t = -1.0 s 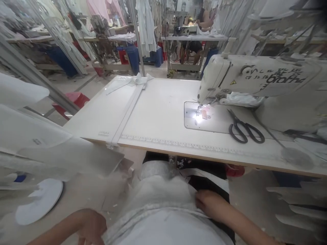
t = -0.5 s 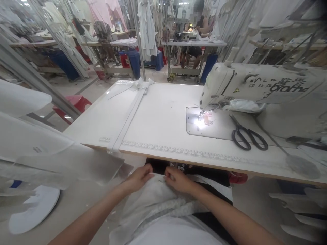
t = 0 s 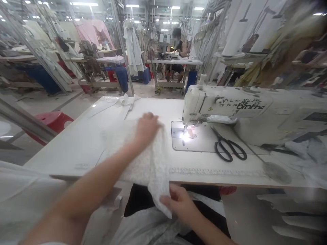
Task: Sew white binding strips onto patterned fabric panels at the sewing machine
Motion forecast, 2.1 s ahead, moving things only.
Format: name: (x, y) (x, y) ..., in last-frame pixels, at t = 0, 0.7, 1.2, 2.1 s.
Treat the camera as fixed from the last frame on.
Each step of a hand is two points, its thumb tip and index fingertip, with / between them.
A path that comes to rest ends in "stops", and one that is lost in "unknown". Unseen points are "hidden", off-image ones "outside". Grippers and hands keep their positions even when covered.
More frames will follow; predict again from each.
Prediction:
pale leopard-print fabric panel: (146, 163) (162, 164) (162, 172) (158, 163)
white binding strip: (204, 200) (204, 200) (204, 200) (191, 196)
left hand: (163, 131)/(161, 121) (173, 139)/(175, 130) (174, 160)/(179, 150) (163, 182)/(165, 176)
right hand: (162, 199)/(161, 194) (175, 207)/(175, 209) (174, 213)/(174, 220) (198, 195)/(204, 208)

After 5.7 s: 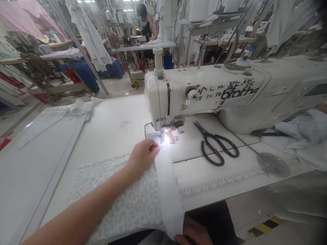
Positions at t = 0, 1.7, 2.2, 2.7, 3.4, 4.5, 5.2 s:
pale leopard-print fabric panel: (125, 211) (129, 206) (126, 210) (125, 208) (125, 201) (125, 217) (120, 207)
left hand: (158, 148)/(158, 152) (162, 156)/(165, 145) (162, 157)/(165, 146) (161, 151)/(163, 139) (123, 164)/(119, 150) (138, 165)/(138, 155) (162, 177)/(164, 160)

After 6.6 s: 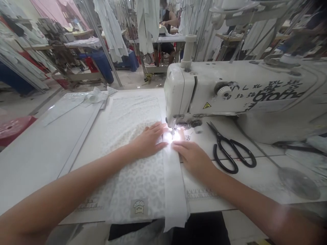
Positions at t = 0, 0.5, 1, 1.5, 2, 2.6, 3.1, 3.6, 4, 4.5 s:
pale leopard-print fabric panel: (134, 157) (134, 155) (135, 164) (137, 164) (137, 162) (137, 162) (134, 160) (135, 155) (135, 154) (132, 157)
white binding strip: (172, 167) (172, 163) (177, 174) (178, 175) (177, 174) (178, 172) (177, 174) (176, 173) (176, 176) (173, 173)
left hand: (168, 146)/(170, 133) (140, 162)/(141, 142) outside outside outside outside (169, 173)/(172, 161) (170, 169)/(174, 156) (170, 172)/(176, 159) (170, 175)/(176, 162)
right hand: (180, 153)/(170, 152) (187, 232)/(184, 214) outside outside outside outside outside outside outside outside

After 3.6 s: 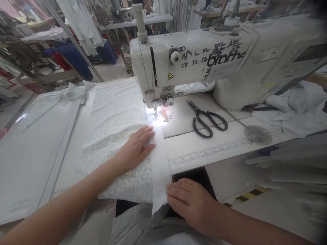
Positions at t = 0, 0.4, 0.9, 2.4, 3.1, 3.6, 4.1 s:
pale leopard-print fabric panel: (118, 136) (117, 135) (115, 138) (115, 130) (119, 117) (119, 116) (117, 110)
white binding strip: (159, 146) (158, 147) (156, 146) (145, 112) (148, 112) (146, 111) (144, 104)
right hand: (172, 203)/(167, 204) (167, 207)/(163, 208) (174, 197)/(165, 203) (157, 125)/(154, 130) (163, 126)/(158, 129) (162, 129)/(155, 130) (163, 126)/(158, 123)

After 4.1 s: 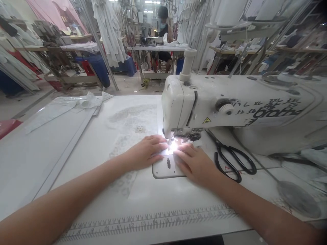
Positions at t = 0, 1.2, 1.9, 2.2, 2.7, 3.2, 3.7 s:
pale leopard-print fabric panel: (133, 133) (113, 141) (39, 151) (80, 140) (33, 164) (32, 170) (82, 144)
white binding strip: (161, 129) (148, 129) (18, 165) (61, 155) (20, 201) (16, 208) (71, 172)
left hand: (163, 157)/(171, 149) (128, 154)/(130, 159) outside unknown
right hand: (180, 161)/(174, 154) (176, 172)/(168, 169) (129, 146)/(136, 133) (130, 151)/(136, 136) (102, 216)/(112, 175) (158, 206)/(155, 177) (177, 175)/(172, 158)

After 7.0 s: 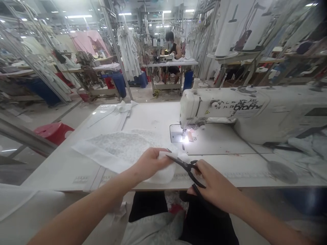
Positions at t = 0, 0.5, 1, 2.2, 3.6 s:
pale leopard-print fabric panel: (123, 148) (128, 155) (130, 155) (135, 155) (128, 181)
white binding strip: (118, 165) (123, 173) (123, 173) (127, 174) (111, 201)
black scissors: (195, 176) (215, 187) (216, 190) (237, 148) (237, 148)
left hand: (175, 160)/(175, 163) (187, 173)/(183, 173) (184, 182)/(184, 176) (174, 180)/(178, 172) (165, 191)/(170, 182)
right hand: (190, 186)/(198, 179) (208, 196)/(221, 190) (209, 196)/(225, 198) (187, 187)/(190, 183) (173, 199)/(173, 196)

